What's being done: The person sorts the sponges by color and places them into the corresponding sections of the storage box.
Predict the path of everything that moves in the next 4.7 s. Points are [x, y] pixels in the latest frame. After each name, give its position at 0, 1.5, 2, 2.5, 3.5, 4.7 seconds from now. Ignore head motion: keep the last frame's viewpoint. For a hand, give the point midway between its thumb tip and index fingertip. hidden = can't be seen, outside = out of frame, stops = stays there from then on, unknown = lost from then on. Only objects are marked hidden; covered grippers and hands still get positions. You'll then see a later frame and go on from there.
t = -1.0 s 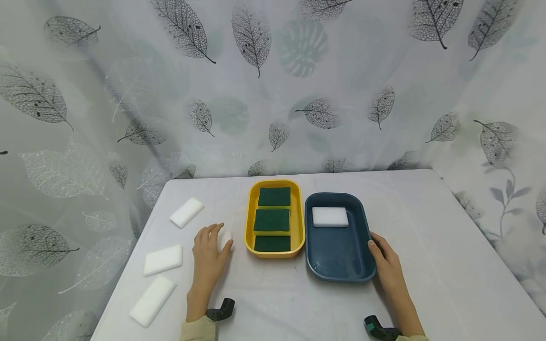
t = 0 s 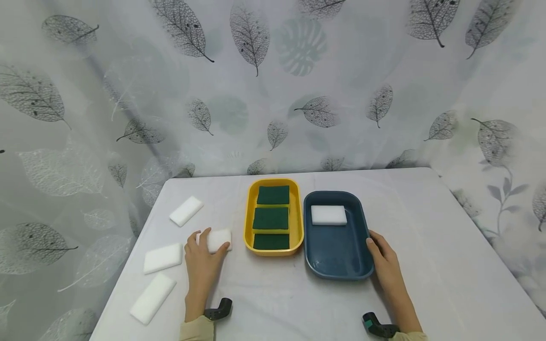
white rectangular sponge: [215, 241] [220, 237] [219, 234] [218, 232] [216, 233] [255, 212]
left hand: [220, 238] [216, 239] [214, 238] [217, 237] [215, 237] [251, 219]

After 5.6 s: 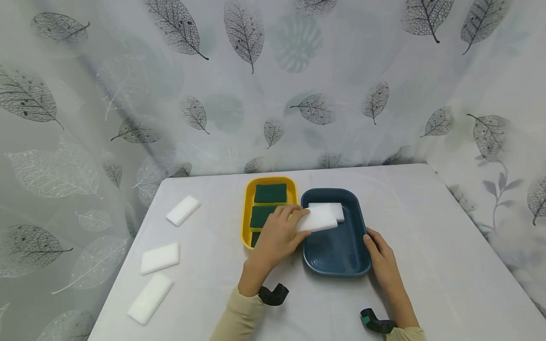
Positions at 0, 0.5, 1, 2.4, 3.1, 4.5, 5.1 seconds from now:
white rectangular sponge: [316, 220] [332, 227] [329, 233] [330, 229] stops
left hand: [312, 223] [330, 230] [327, 234] [330, 236] [332, 238] [296, 233] [252, 228]

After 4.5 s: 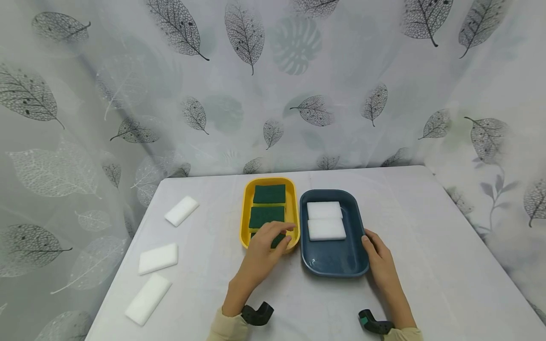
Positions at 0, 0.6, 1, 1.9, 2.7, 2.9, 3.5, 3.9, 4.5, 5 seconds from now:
white rectangular sponge: [148, 299] [148, 299] [148, 299] [148, 299] [148, 299] [147, 299] [158, 292] [165, 286] [179, 274] [186, 262]
left hand: [295, 233] [251, 229] [219, 239] [174, 263] [167, 278] [164, 280] [159, 285] [162, 280] [180, 258] [181, 246]

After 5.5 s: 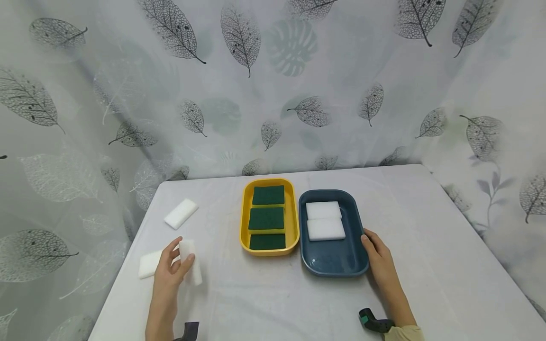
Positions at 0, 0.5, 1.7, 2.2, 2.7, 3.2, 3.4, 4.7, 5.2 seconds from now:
white rectangular sponge: [190, 261] [193, 263] [255, 248] [278, 245] [301, 240] [322, 243] [327, 244] [333, 249] [337, 252]
left hand: [189, 246] [193, 247] [241, 241] [266, 231] [290, 227] [310, 236] [315, 237] [334, 247] [331, 252]

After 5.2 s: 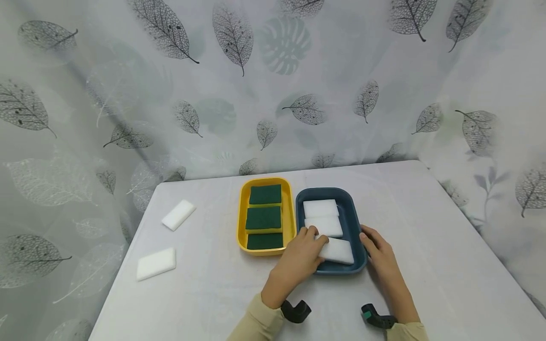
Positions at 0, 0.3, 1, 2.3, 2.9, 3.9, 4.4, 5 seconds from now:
left hand: [328, 251] [329, 254] [338, 261] [333, 243] [296, 208] [219, 222] [198, 233] [176, 240]

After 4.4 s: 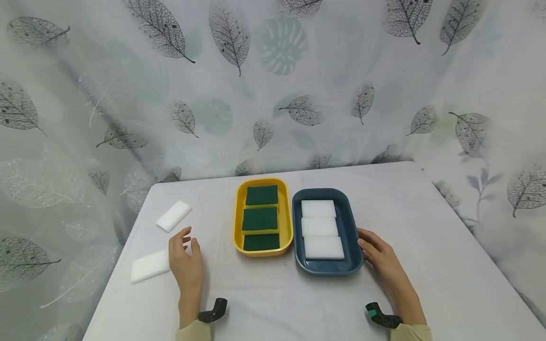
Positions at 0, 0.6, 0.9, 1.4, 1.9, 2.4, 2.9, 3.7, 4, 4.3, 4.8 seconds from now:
white rectangular sponge: [151, 266] [151, 266] [151, 266] [151, 266] [150, 263] [152, 260] [158, 254] [188, 243] [194, 240] [199, 236] [207, 224]
left hand: [193, 234] [171, 242] [154, 248] [140, 263] [143, 263] [140, 261] [145, 257] [173, 243] [181, 238] [186, 233] [197, 223]

